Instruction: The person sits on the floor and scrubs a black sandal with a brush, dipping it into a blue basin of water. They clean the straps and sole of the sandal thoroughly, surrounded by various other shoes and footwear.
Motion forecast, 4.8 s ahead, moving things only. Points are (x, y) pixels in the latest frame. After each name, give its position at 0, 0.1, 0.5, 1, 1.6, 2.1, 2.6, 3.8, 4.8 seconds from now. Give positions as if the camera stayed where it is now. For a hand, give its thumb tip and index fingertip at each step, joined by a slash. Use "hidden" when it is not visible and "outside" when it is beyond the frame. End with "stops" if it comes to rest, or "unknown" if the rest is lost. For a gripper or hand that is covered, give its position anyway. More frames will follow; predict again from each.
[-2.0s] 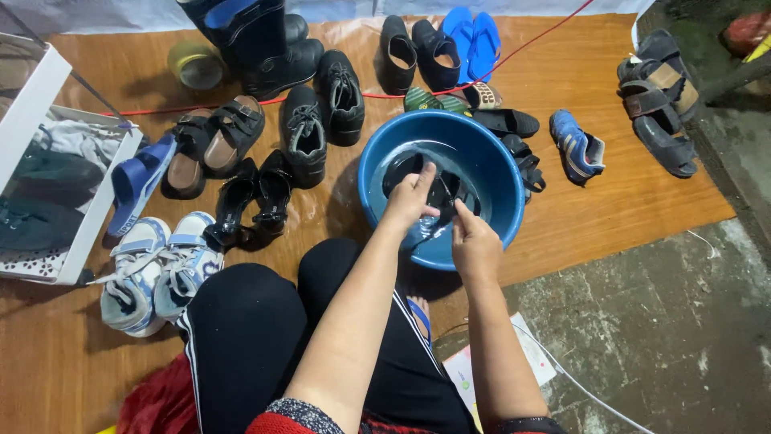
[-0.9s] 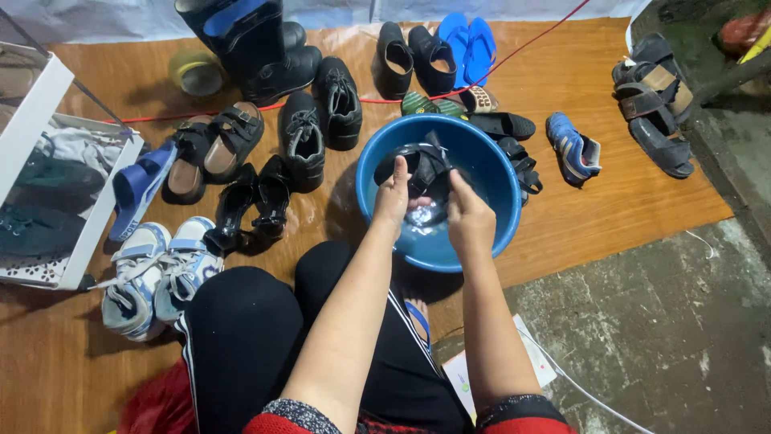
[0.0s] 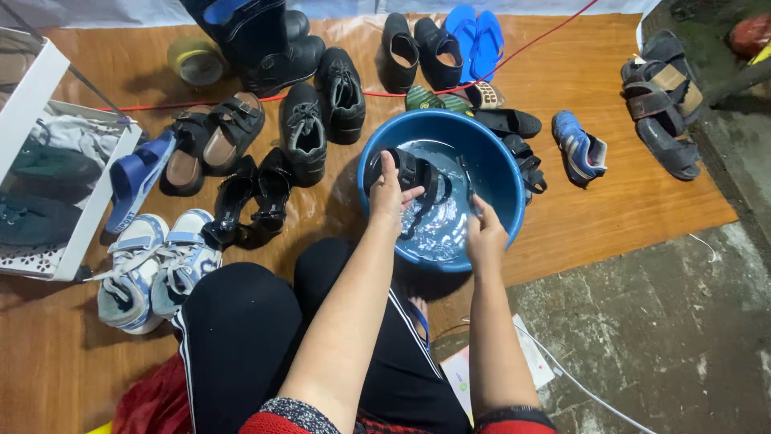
black strappy sandal: (412, 178) (413, 179) (417, 175) (413, 173) (423, 175) (420, 169) (430, 176) (433, 182) (415, 181)
thin black scrub brush: (469, 186) (460, 195) (439, 179) (431, 168) (430, 189) (445, 179) (421, 161) (485, 152) (435, 176)
left hand: (382, 150)/(399, 169) (383, 150)/(401, 170) (394, 151)/(420, 174) (393, 153)/(417, 177) (378, 148)/(418, 165) (376, 152)/(413, 162) (395, 146)/(446, 169) (449, 199)/(444, 188) (428, 198)/(423, 182)
right hand: (476, 216)/(476, 193) (463, 224)/(463, 198) (449, 208)/(445, 187) (446, 202)/(440, 180) (443, 226)/(435, 204) (445, 214)/(449, 185) (432, 193)/(431, 173) (459, 173)/(464, 185) (451, 204)/(449, 186)

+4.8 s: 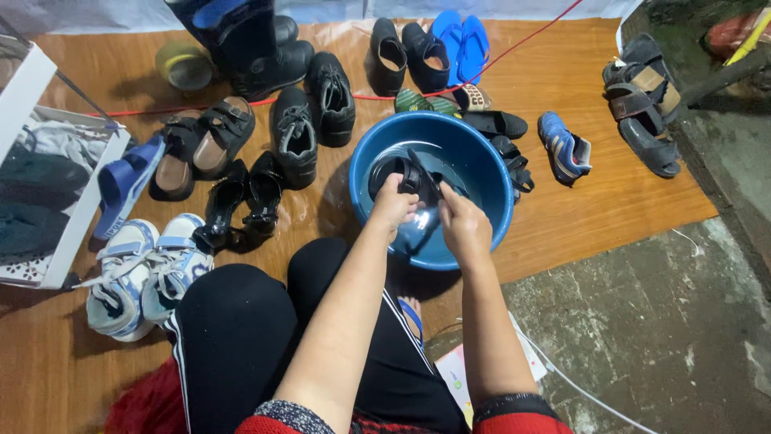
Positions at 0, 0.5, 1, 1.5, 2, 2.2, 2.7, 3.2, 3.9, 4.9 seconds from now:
black strappy sandal: (407, 181) (403, 174) (375, 168) (390, 170) (400, 176) (397, 172) (399, 171) (391, 172) (400, 173) (402, 175)
thin black scrub brush: (426, 175) (433, 161) (448, 221) (434, 180) (418, 179) (414, 190) (411, 191) (410, 196) (454, 201) (416, 175)
left hand: (420, 197)/(414, 181) (413, 189)/(409, 175) (394, 187)/(378, 174) (395, 190)/(385, 173) (403, 192)/(403, 177) (399, 189)/(391, 171) (402, 190)/(397, 170) (400, 192)/(397, 175) (400, 195)/(403, 175) (404, 194)/(394, 172)
right hand: (442, 203)/(441, 184) (449, 195)/(446, 172) (450, 233)/(448, 232) (451, 216)/(445, 193) (435, 208)/(428, 189) (435, 221)/(428, 201) (433, 224)/(426, 204) (428, 223)/(421, 203) (458, 221)/(458, 208) (435, 207)/(428, 188)

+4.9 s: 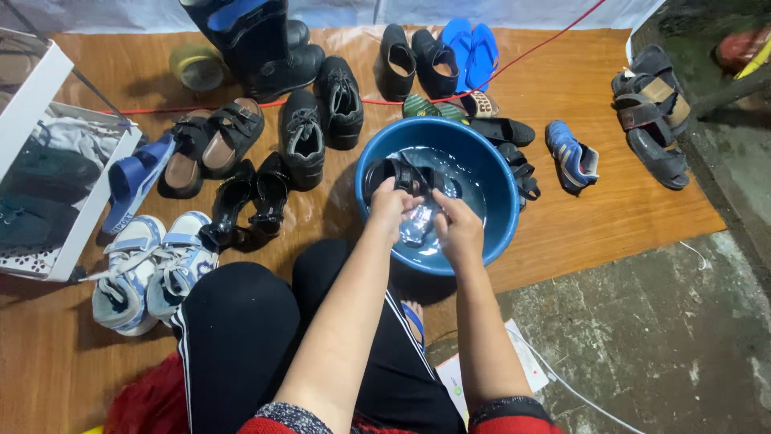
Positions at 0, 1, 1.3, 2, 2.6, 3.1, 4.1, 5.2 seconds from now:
black strappy sandal: (407, 180) (421, 179) (414, 180) (418, 161) stops
thin black scrub brush: (422, 180) (439, 162) (418, 154) (429, 190) (436, 215) (425, 193) (437, 199) (469, 206)
left hand: (409, 198)/(399, 177) (358, 155)/(413, 170) (365, 154)/(408, 176) stops
right hand: (440, 213)/(433, 193) (437, 202)/(446, 185) (421, 191)/(423, 182) (482, 180)/(490, 172) (449, 230)/(442, 216) (439, 223)/(434, 201) (442, 222)/(441, 208) (470, 220)/(473, 206)

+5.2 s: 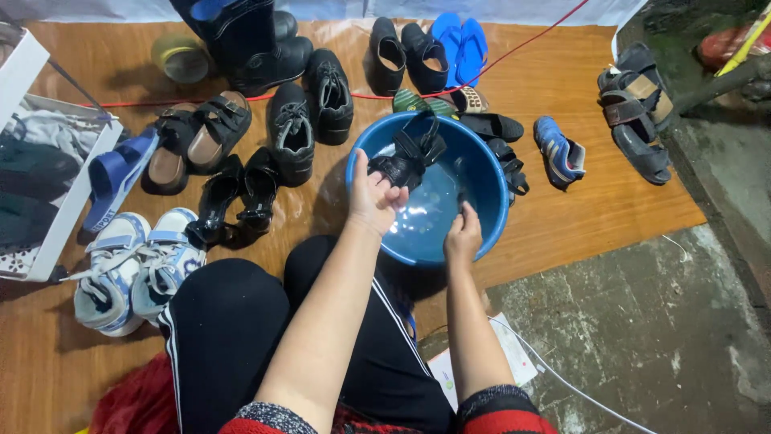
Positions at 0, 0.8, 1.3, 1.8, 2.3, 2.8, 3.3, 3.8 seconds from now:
black strappy sandal: (408, 154) (401, 163) (402, 153) (407, 146) (410, 149) (422, 168) (416, 177) (420, 177)
thin black scrub brush: (461, 200) (417, 198) (426, 190) (427, 197) (430, 206) (451, 157) (461, 140) (461, 160)
left hand: (358, 150)/(382, 173) (373, 147)/(390, 169) (353, 149)/(382, 167) (358, 148)/(384, 167) (361, 149)/(386, 168) (379, 154)/(388, 178) (420, 168)/(408, 177) (393, 160)/(394, 179)
right hand: (462, 214)/(465, 201) (435, 219)/(430, 204) (438, 221)/(434, 205) (438, 227)/(435, 212) (438, 231)/(432, 217) (427, 194)/(431, 192) (427, 172)/(429, 171) (442, 200)/(438, 182)

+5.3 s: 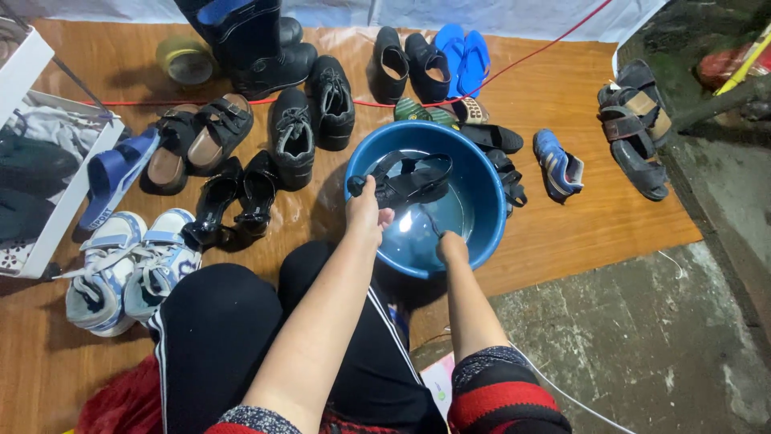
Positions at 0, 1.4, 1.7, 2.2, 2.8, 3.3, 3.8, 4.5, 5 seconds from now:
black strappy sandal: (402, 182) (404, 178) (395, 178) (389, 179) (404, 178) (406, 174) (408, 180) (390, 178) (381, 176)
thin black scrub brush: (432, 223) (422, 213) (450, 218) (446, 216) (446, 213) (447, 199) (444, 198) (442, 241) (437, 212)
left hand: (367, 179)/(373, 201) (356, 181)/(376, 194) (355, 180)/(371, 196) (355, 182)/(371, 197) (359, 180)/(378, 197) (369, 175)/(385, 195) (381, 166)/(386, 179) (364, 167)/(371, 178) (364, 167)/(364, 178)
right hand: (444, 244)/(438, 240) (428, 232)/(429, 224) (452, 229)/(453, 219) (454, 237)/(452, 224) (447, 226)/(448, 209) (453, 221)/(451, 204) (458, 217)/(453, 202) (456, 243)/(455, 245) (449, 236)/(440, 211)

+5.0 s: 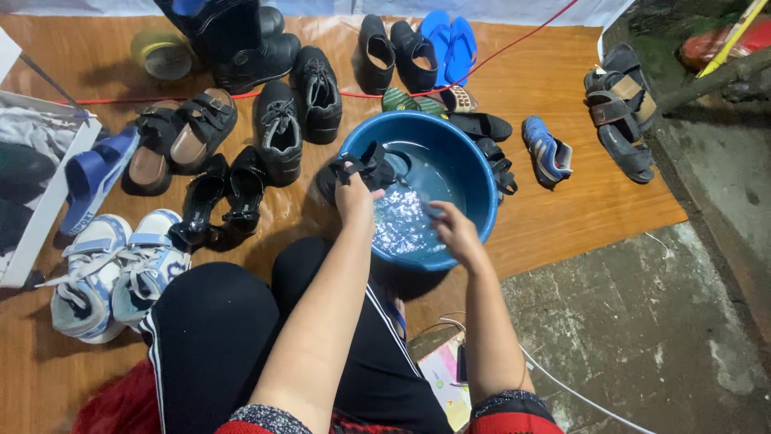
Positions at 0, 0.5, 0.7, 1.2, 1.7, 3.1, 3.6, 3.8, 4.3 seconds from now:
black strappy sandal: (366, 171) (377, 167) (386, 166) (379, 166) (421, 177) (402, 175) stops
thin black scrub brush: (425, 205) (391, 196) (408, 197) (458, 213) (451, 150) (431, 185) (447, 175) (452, 179) (434, 210)
left hand: (348, 163)/(349, 173) (363, 159)/(368, 167) (379, 161)/(381, 172) (397, 172)/(386, 177) (426, 207)/(423, 196) (395, 194)/(395, 192) (393, 186)/(398, 183) stops
right hand: (438, 229)/(428, 204) (400, 217)/(393, 195) (416, 217)/(411, 196) (463, 229)/(457, 213) (435, 178)/(450, 168) (436, 220)/(434, 197) (453, 211)/(452, 185) (461, 215)/(458, 190) (438, 223)/(436, 210)

